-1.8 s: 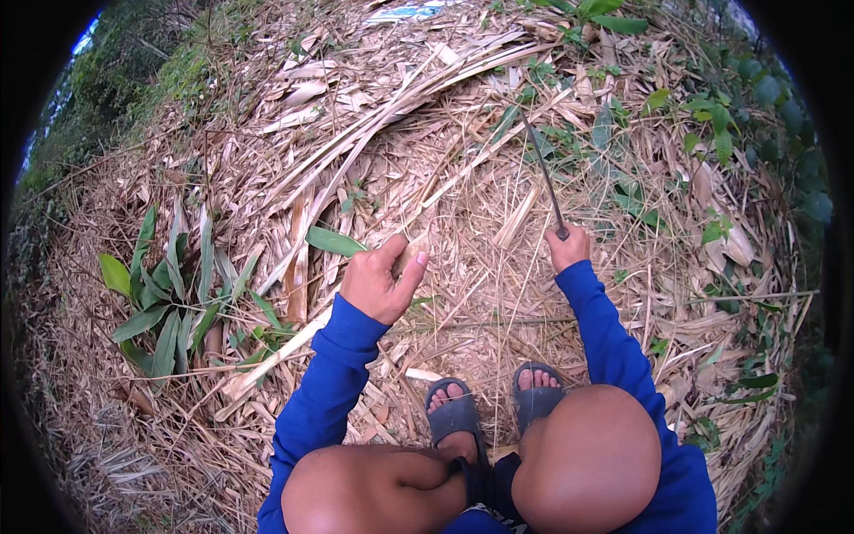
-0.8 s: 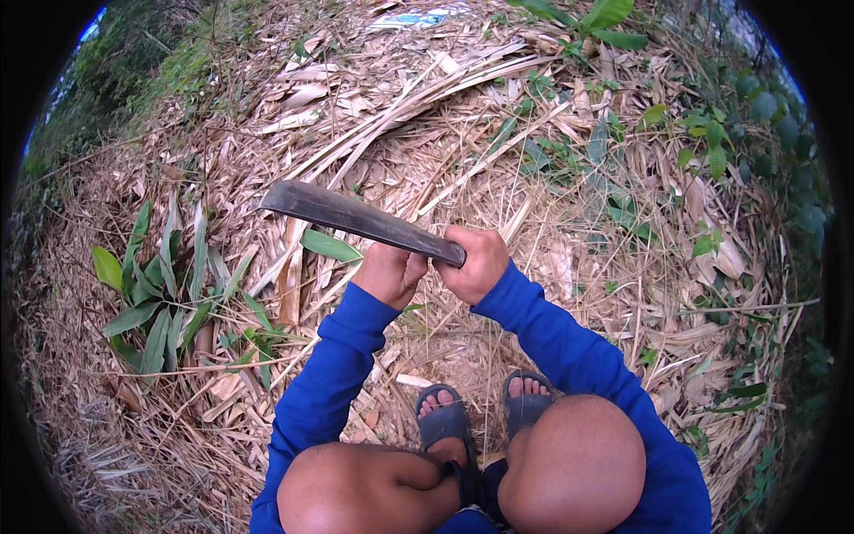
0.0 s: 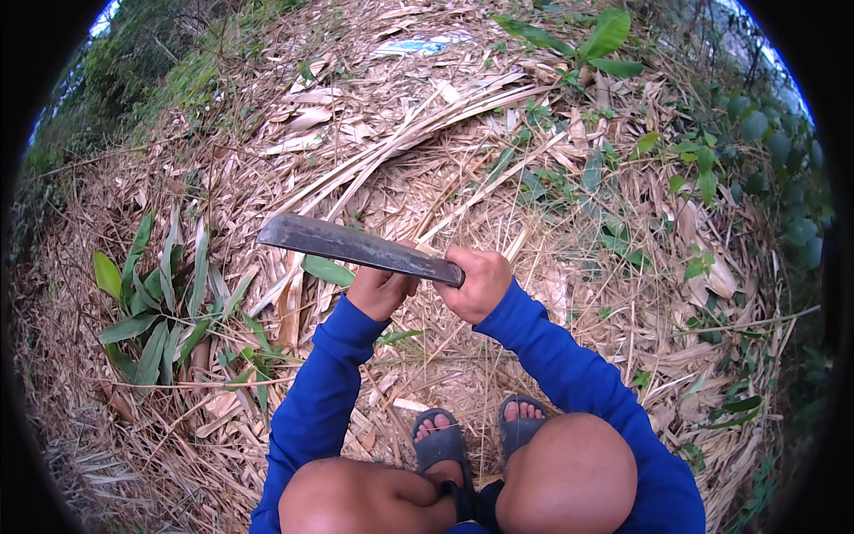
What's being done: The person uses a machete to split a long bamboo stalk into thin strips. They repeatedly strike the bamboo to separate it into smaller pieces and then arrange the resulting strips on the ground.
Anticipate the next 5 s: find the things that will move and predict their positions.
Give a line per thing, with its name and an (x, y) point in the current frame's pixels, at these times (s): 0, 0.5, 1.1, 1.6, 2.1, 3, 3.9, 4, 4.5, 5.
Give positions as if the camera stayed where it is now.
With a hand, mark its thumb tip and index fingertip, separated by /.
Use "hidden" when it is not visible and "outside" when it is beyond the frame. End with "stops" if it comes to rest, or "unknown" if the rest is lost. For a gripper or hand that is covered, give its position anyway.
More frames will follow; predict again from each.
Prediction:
machete: (382, 254) (375, 260) (381, 263) (389, 277) (422, 262) (387, 323) (534, 218) (515, 211) (376, 326) (376, 308)
long pale bamboo strip: (427, 250) hidden hidden hidden hidden (418, 290) (400, 303) (407, 298) hidden hidden
left hand: (412, 261)/(421, 266) (420, 272)/(421, 257) (424, 271)/(423, 249) (416, 278)/(413, 273) (417, 281)/(408, 277) (405, 306)/(403, 301) (406, 314)/(391, 310) (412, 308)/(399, 306) (421, 314)/(429, 305) (425, 303)/(425, 297)
right hand: (438, 275)/(452, 271) (440, 272)/(451, 266) (447, 263)/(459, 262) (445, 269)/(457, 267) (467, 279)/(481, 277) (448, 307)/(463, 298) (533, 268)/(539, 270) (513, 269)/(521, 273) (444, 319)/(459, 313) (444, 304)/(455, 300)

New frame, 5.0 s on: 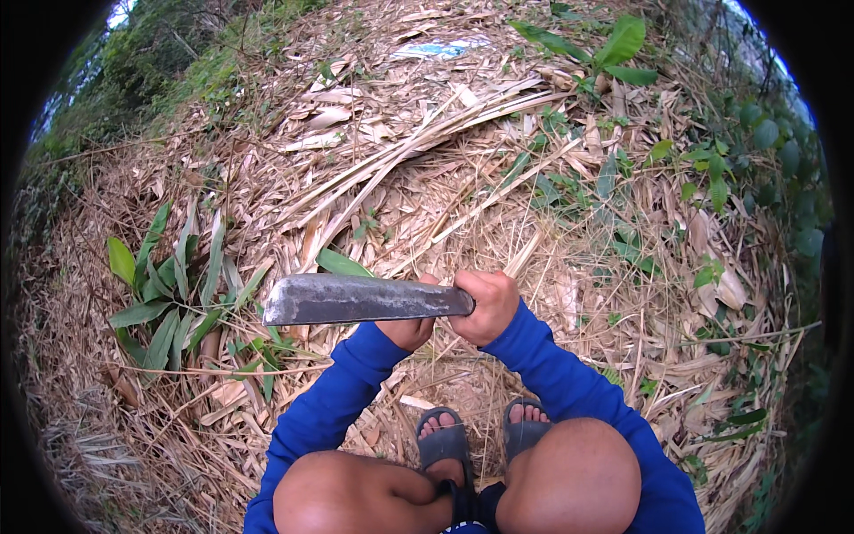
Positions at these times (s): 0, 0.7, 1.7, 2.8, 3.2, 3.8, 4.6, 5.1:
machete: (387, 300) (407, 286) (405, 326) (410, 286) (413, 282) (420, 286) (505, 239) (461, 261)
long pale bamboo strip: hidden (298, 360) (296, 365) (330, 366) (336, 369) (341, 370) (306, 345) (391, 235)
left hand: (435, 298)/(436, 293) (434, 296)/(429, 281) (429, 315)/(418, 312) (435, 299)/(437, 286) (442, 305)/(444, 281) (444, 313)/(441, 301) (502, 338)/(478, 325) (497, 420)/(499, 402)
right hand: (454, 300)/(465, 296) (462, 299)/(478, 297) (460, 325)/(476, 319) (467, 305)/(481, 304) (459, 307)/(473, 307) (464, 316)/(471, 314) (499, 287)/(499, 300) (461, 342)/(460, 331)

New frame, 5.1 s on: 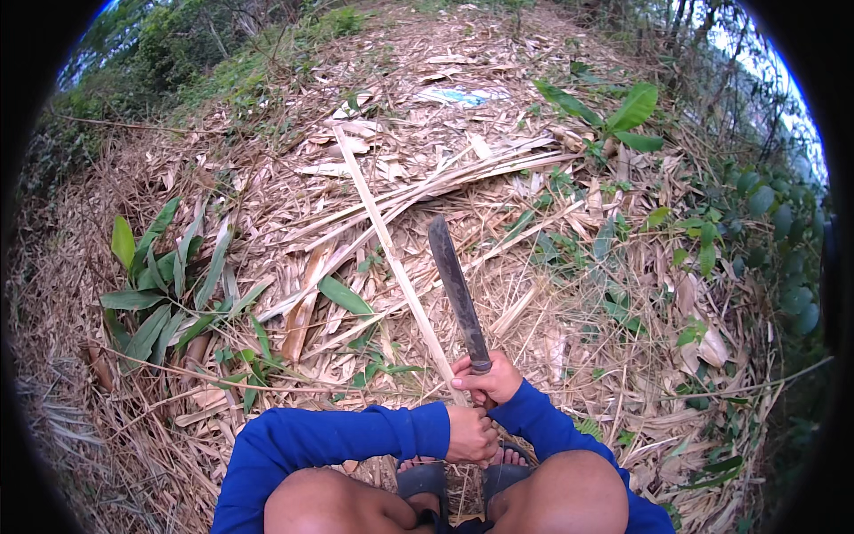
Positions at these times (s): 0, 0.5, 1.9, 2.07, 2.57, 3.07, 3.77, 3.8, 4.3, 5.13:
machete: (463, 307) (498, 147) outside outside outside outside outside outside outside outside
long pale bamboo strip: (400, 274) (448, 142) outside outside outside outside outside outside outside outside
left hand: (480, 458)/(484, 442) (430, 223)/(422, 211) outside outside outside outside outside outside outside outside
right hand: (454, 382)/(454, 372) (457, 227)/(465, 222) outside outside outside outside outside outside outside outside

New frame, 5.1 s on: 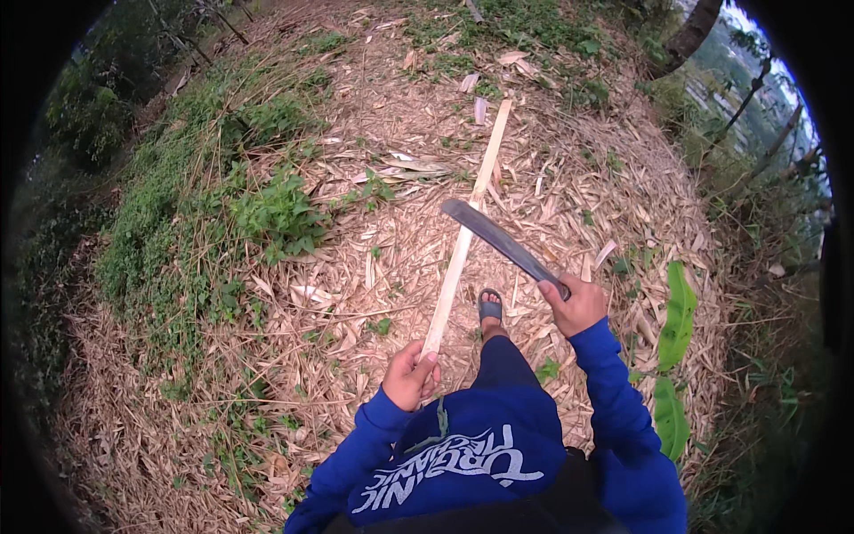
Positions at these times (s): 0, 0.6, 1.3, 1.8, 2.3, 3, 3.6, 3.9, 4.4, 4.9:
machete: (515, 252) (442, 112) (384, 25) (385, 0) outside outside outside outside outside outside
long pale bamboo strip: (463, 240) (458, 47) (398, 6) outside outside outside outside outside outside outside
left hand: (434, 356)/(440, 351) (447, 123)/(452, 124) (387, 41)/(391, 41) (396, 1)/(400, 4) outside outside outside outside outside outside
right hand: (546, 280)/(565, 291) (470, 111)/(500, 112) (400, 20)/(420, 25) outside outside outside outside outside outside outside

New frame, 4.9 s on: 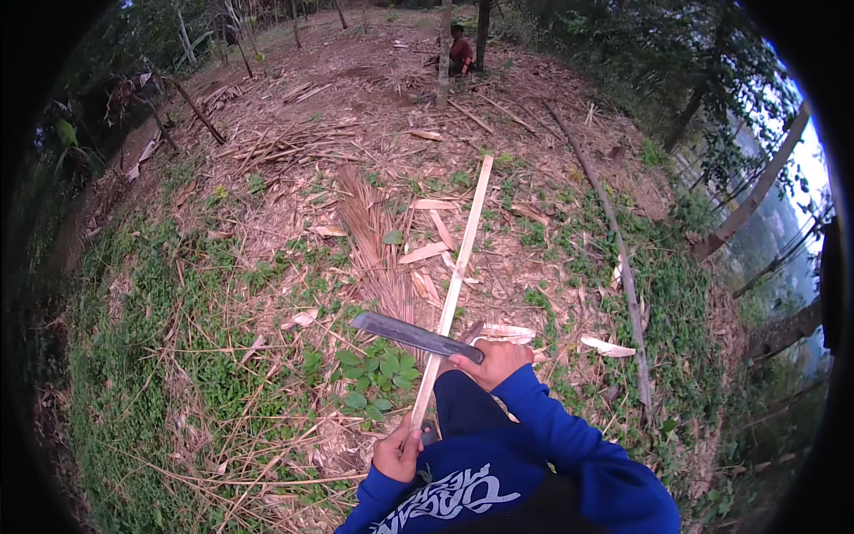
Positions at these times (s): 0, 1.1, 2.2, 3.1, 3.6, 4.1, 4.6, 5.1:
machete: (427, 340) (506, 111) (374, 80) (353, 56) (335, 52) (329, 46) (344, 31) (321, 43)
long pale bamboo strip: (454, 291) (419, 113) (376, 81) (353, 51) (339, 48) (330, 40) stops
left hand: (417, 437)/(414, 418) (383, 152)/(384, 154) (385, 88)/(385, 90) (356, 60)/(357, 62) (338, 56)/(340, 58) (330, 48)/(332, 49) (334, 42)/(334, 44) (323, 46)/(323, 47)
right hand: (455, 361)/(480, 358) (509, 121)/(511, 139) (382, 75)/(391, 82) (359, 53)/(367, 58) (341, 49)/(351, 52) (334, 44)/(341, 47) (347, 29)/(356, 33) (325, 40)/(332, 44)

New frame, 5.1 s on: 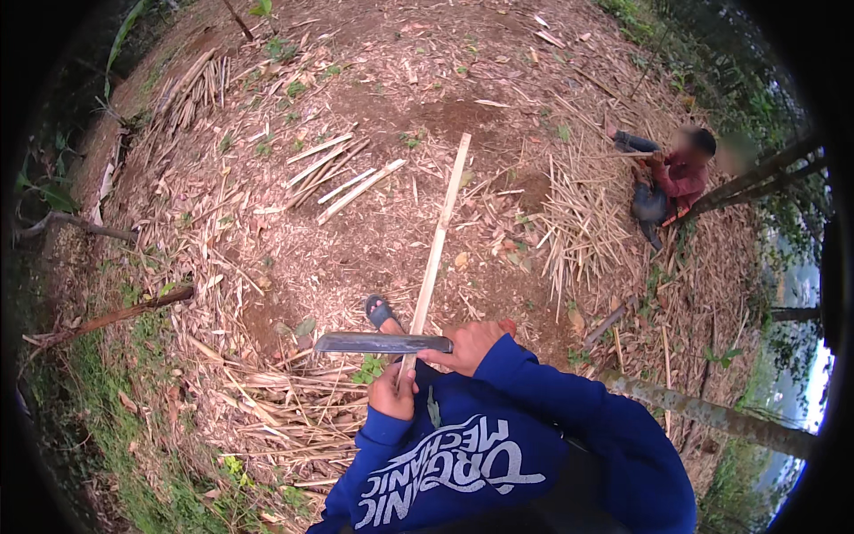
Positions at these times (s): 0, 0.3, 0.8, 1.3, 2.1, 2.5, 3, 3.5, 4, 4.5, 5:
machete: (398, 344) (373, 249) (361, 165) (347, 118) (297, 183) (364, 168) (316, 201) (312, 190) (299, 200) (313, 200) (307, 208)
long pale bamboo strip: (435, 256) (389, 216) (350, 164) (348, 134) (291, 176) (308, 203) (303, 194) (300, 184) (299, 197) stops
left hand: (411, 370)/(413, 373) (348, 330)/(353, 334) (302, 259)/(306, 270) (284, 220)/(288, 223) (230, 242)/(236, 244) (265, 244)/(269, 244) (266, 206)/(268, 198) (248, 199)/(266, 188) (248, 205)/(263, 206) (250, 220)/(266, 220) (245, 223)/(261, 220)
right hand: (425, 356)/(455, 346) (388, 258)/(427, 263) (374, 172)/(411, 182) (346, 131)/(378, 148) (304, 178)/(335, 183) (363, 182)/(371, 200) (324, 212)/(335, 221) (318, 207)/(326, 217) (314, 213)/(321, 222) (323, 212)/(329, 223) (318, 217)/(328, 227)

